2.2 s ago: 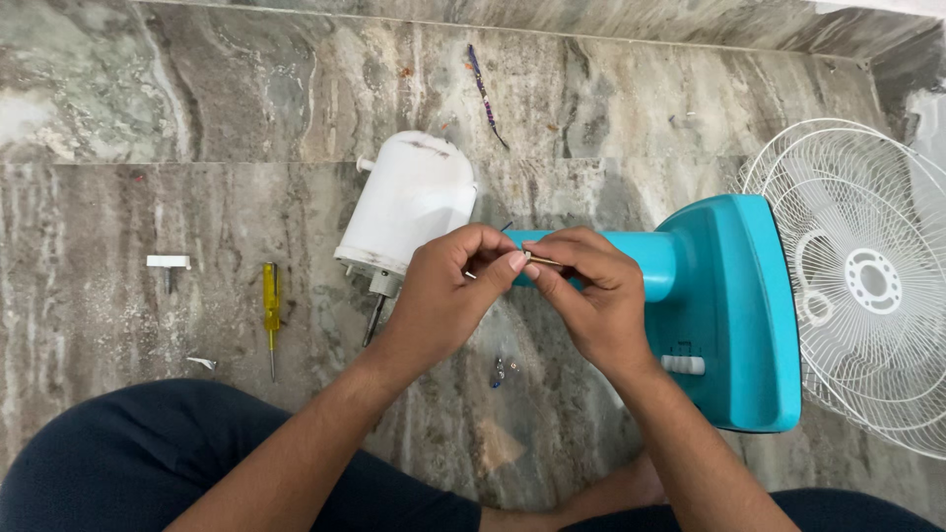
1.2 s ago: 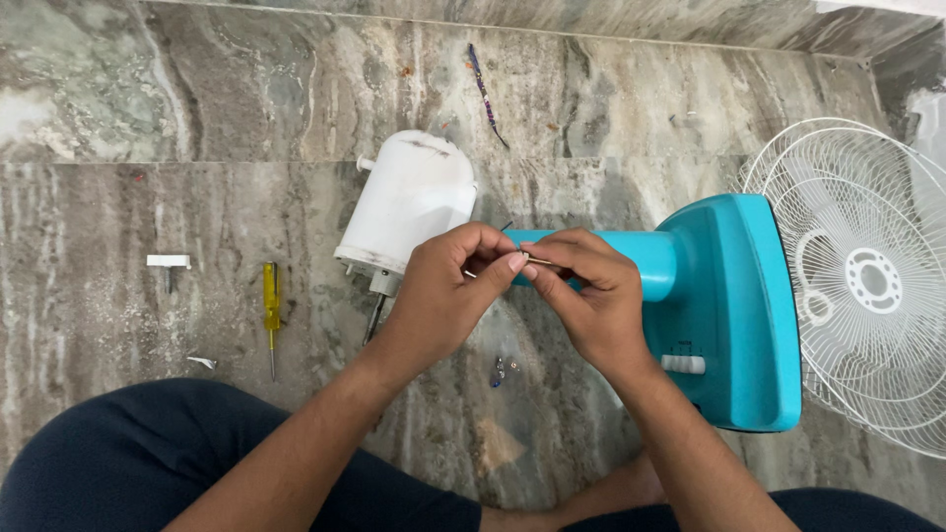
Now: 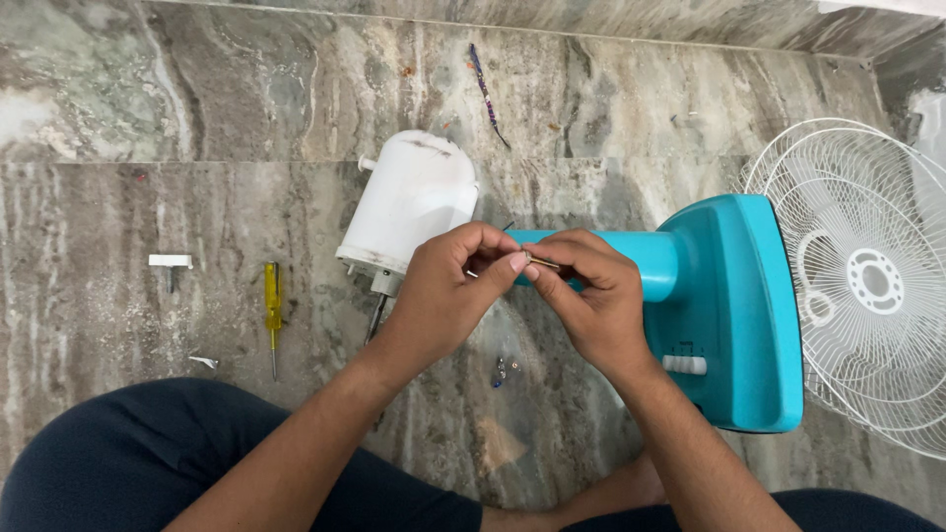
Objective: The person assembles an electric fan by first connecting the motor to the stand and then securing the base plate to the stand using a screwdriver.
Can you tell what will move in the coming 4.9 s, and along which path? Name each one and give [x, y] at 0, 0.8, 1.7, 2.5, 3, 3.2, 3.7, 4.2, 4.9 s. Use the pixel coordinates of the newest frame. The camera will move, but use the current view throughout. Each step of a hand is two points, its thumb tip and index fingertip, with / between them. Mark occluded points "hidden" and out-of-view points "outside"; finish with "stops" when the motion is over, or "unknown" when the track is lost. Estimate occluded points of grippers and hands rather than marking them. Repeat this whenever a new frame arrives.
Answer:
metal bolt with nut: [542, 263] [541, 263] [540, 266] [539, 265] [539, 264] [531, 256] [533, 253] [526, 255] [508, 376]
left hand: [519, 259]/[522, 261] [517, 262]/[518, 259] [512, 261]/[516, 267] [514, 263]/[518, 264] [519, 270]/[519, 261] [513, 262]/[518, 254] [520, 265]/[517, 251] [518, 260]/[511, 252] [486, 237]/[491, 239]
right hand: [528, 271]/[526, 251] [528, 273]/[528, 254] [526, 274]/[524, 259] [523, 275]/[527, 256] [524, 271]/[526, 255] [526, 276]/[526, 248] [558, 249]/[544, 267] [547, 258]/[534, 268] [529, 267]/[522, 266]

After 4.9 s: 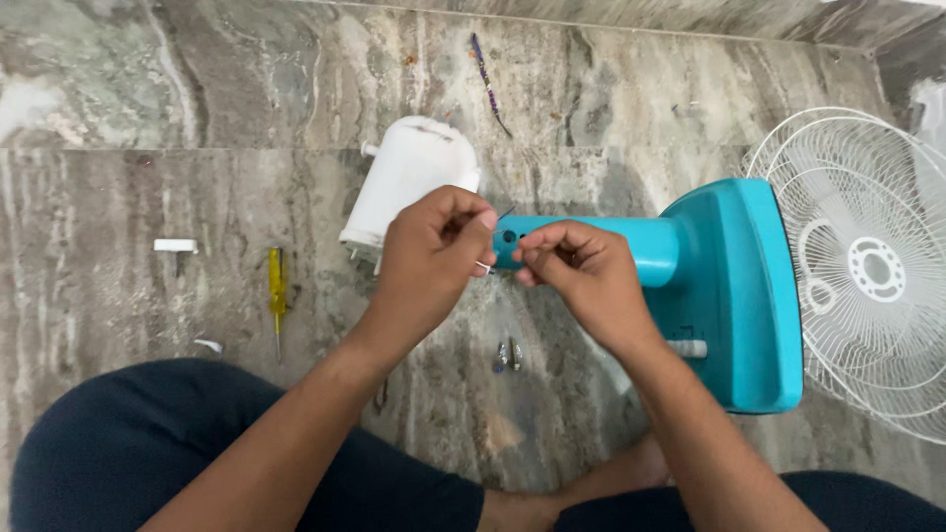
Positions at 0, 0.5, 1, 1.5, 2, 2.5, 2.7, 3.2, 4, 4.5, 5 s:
metal bolt with nut: [516, 355] [516, 355] [434, 324] [301, 276] [125, 297] [126, 291] [132, 290] [151, 286] stops
left hand: [489, 217]/[495, 220] [495, 317]/[497, 307] [499, 350]/[497, 329] [279, 296]/[276, 284] [105, 309]/[98, 295] [114, 315]/[92, 295] [106, 284]/[86, 259] [414, 249]/[396, 227] [496, 293]/[491, 271] [516, 320]/[501, 279] [510, 299]/[489, 252]
right hand: [531, 249]/[523, 248] [530, 356]/[529, 354] [510, 369]/[530, 361] [327, 284]/[333, 270] [148, 283]/[148, 271] [165, 277]/[163, 262] [161, 261]/[160, 244] [508, 235]/[511, 213] [539, 294]/[544, 234] [541, 296]/[537, 226] [549, 289]/[548, 227]

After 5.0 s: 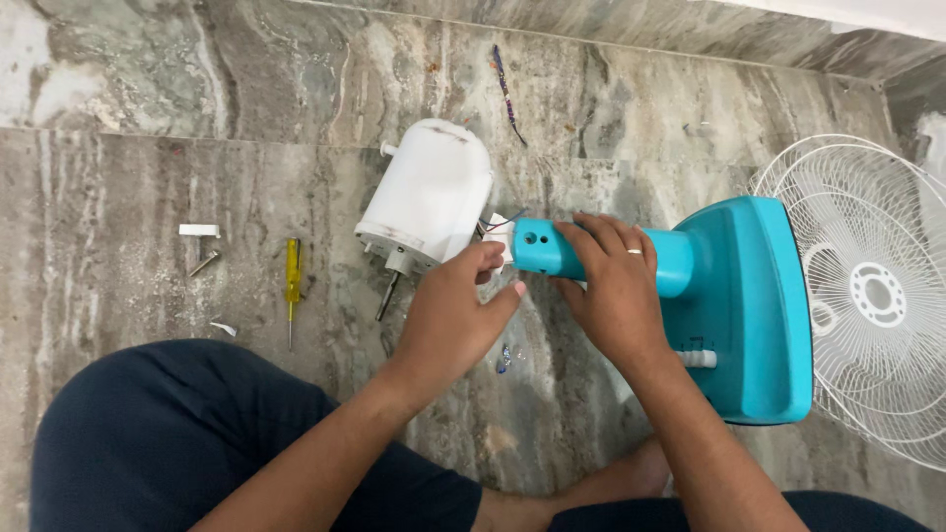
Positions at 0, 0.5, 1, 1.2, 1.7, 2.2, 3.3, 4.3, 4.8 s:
turquoise fan stand with black base plate: [715, 293] [719, 298] [719, 299] [717, 297] [719, 298] [715, 294] [589, 280] [604, 280] [626, 258]
left hand: [523, 283]/[505, 243] [503, 271]/[483, 223] [515, 279]/[496, 231] [514, 280]/[495, 232] [522, 295]/[503, 245] [522, 308]/[512, 261] [589, 238]/[603, 140] [673, 218]/[684, 126] [700, 203]/[700, 110]
right hand: [558, 284]/[559, 225] [570, 284]/[567, 224] [574, 284]/[571, 229] [572, 284]/[571, 228] [575, 283]/[571, 225] [572, 280]/[570, 223] [628, 237]/[659, 173] [645, 222]/[670, 155] [663, 198]/[706, 135]

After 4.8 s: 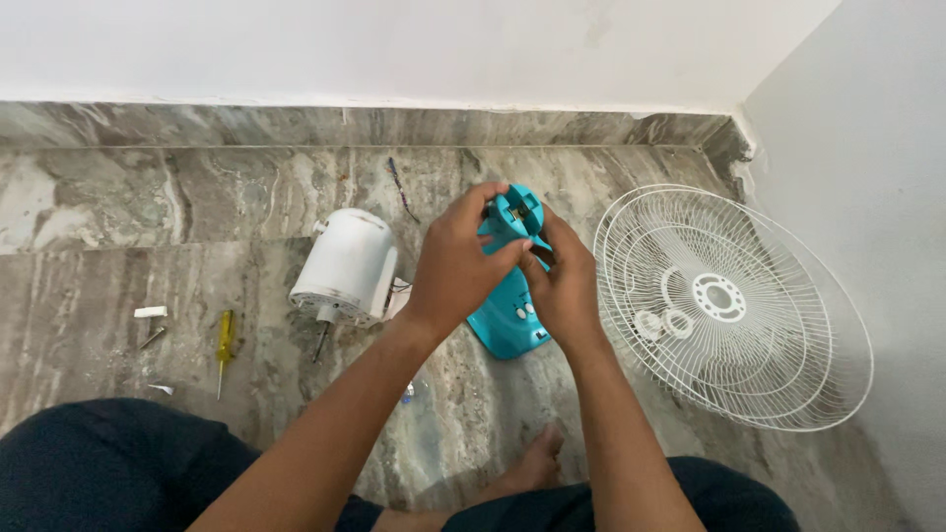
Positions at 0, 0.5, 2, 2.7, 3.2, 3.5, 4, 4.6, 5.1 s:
white fan motor: [346, 267] [346, 267] [348, 262] [190, 211] [91, 172] [100, 177] stops
turquoise fan stand with black base plate: [507, 296] [487, 289] [463, 294] [463, 294] [463, 294] [463, 294] [463, 294] [504, 291] [468, 273]
left hand: [525, 243]/[504, 185] [524, 201]/[495, 169] [341, 302]/[322, 262] [145, 243]/[121, 221] [9, 200]/outside [72, 198]/outside [376, 186]/[339, 128] [533, 228]/[555, 182] [434, 245]/[417, 191]
right hand: [515, 246]/[529, 200] [503, 262]/[531, 206] [331, 338]/[361, 251] [163, 270]/[148, 190] [31, 237]/[6, 148] [116, 226]/[93, 148] [425, 162]/[441, 121] [582, 280]/[595, 252] [540, 295]/[573, 269]

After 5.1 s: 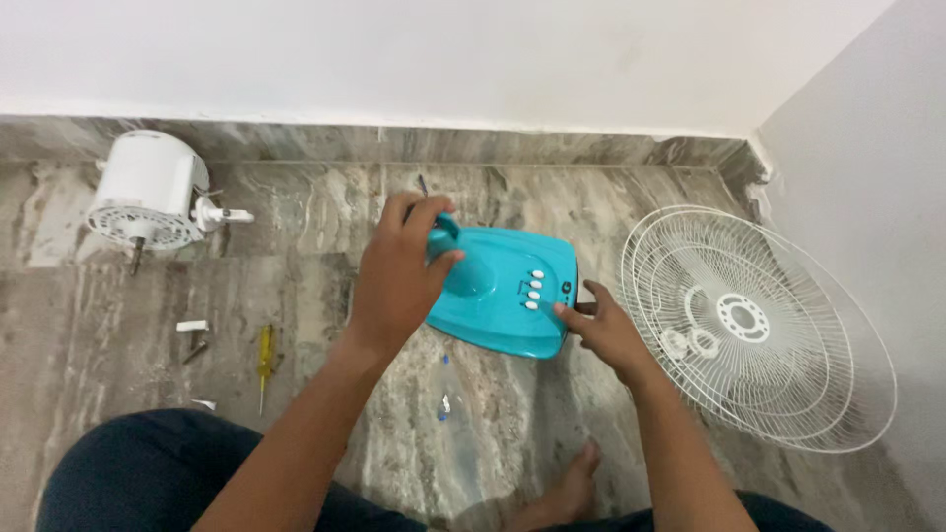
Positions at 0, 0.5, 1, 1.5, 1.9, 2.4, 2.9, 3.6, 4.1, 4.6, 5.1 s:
turquoise fan stand with black base plate: [488, 287] [504, 255] [451, 242] [412, 251] [420, 273] [415, 279] [408, 281] [411, 279] [411, 279] [411, 279] [418, 278]
yellow screwdriver: [265, 361] [265, 361] [265, 361] [265, 361] [265, 361] [265, 361] [265, 361] hidden hidden [386, 307] [446, 260]
left hand: [461, 258]/[448, 207] [385, 300]/[350, 272] [340, 255]/[355, 245] [351, 287]/[335, 236] [371, 323]/[359, 275] [364, 329]/[324, 269] [386, 335]/[360, 276] [222, 330]/[198, 304] [231, 323]/[212, 297] [286, 324]/[273, 296] [383, 256]/[369, 208]
right hand: [556, 308]/[587, 285] [538, 284]/[574, 246] [485, 315]/[482, 288] [439, 359]/[422, 341] [455, 370]/[431, 353] [461, 342]/[457, 322] [452, 322]/[450, 308] [251, 382]/[272, 334] [253, 372]/[274, 335] [381, 324]/[390, 248] [444, 265]/[474, 248]

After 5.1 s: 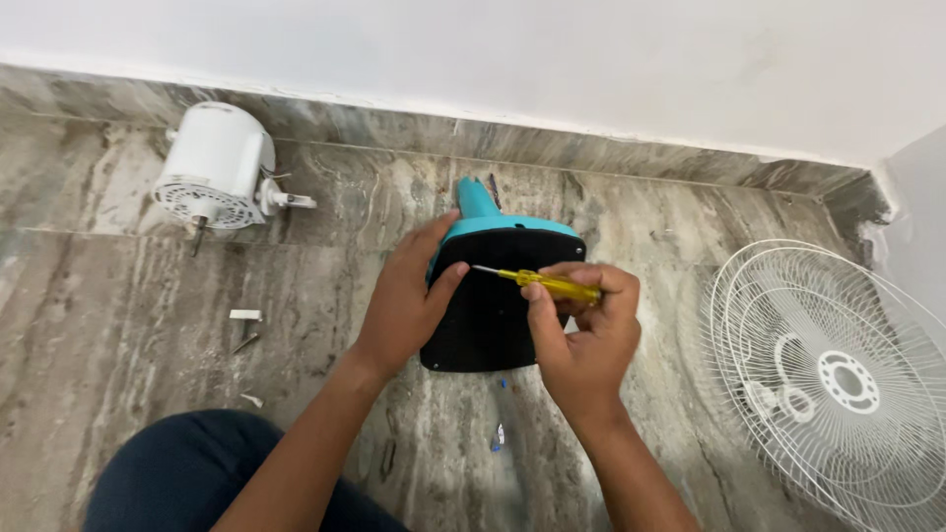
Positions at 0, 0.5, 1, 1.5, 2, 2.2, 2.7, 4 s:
turquoise fan stand with black base plate: [498, 291] [500, 287] [497, 280] [504, 277] [504, 291] [514, 318] [637, 410] [632, 392]
yellow screwdriver: [541, 281] [557, 264] [581, 249] [602, 246] [610, 263] [655, 273] [733, 299] [620, 244]
left hand: [464, 263]/[455, 208] [457, 251]/[447, 206] [444, 255]/[434, 218] [474, 267]/[476, 218] [473, 263]/[461, 221] [481, 296]/[464, 250] [538, 400]/[507, 326] [548, 329]/[543, 268]
right hand: [538, 285]/[578, 272] [571, 280]/[599, 271] [583, 267]/[602, 255] [598, 256]/[619, 249] [595, 266]/[601, 258] [618, 260]/[637, 236] [663, 249]/[692, 230] [608, 246]/[648, 232]

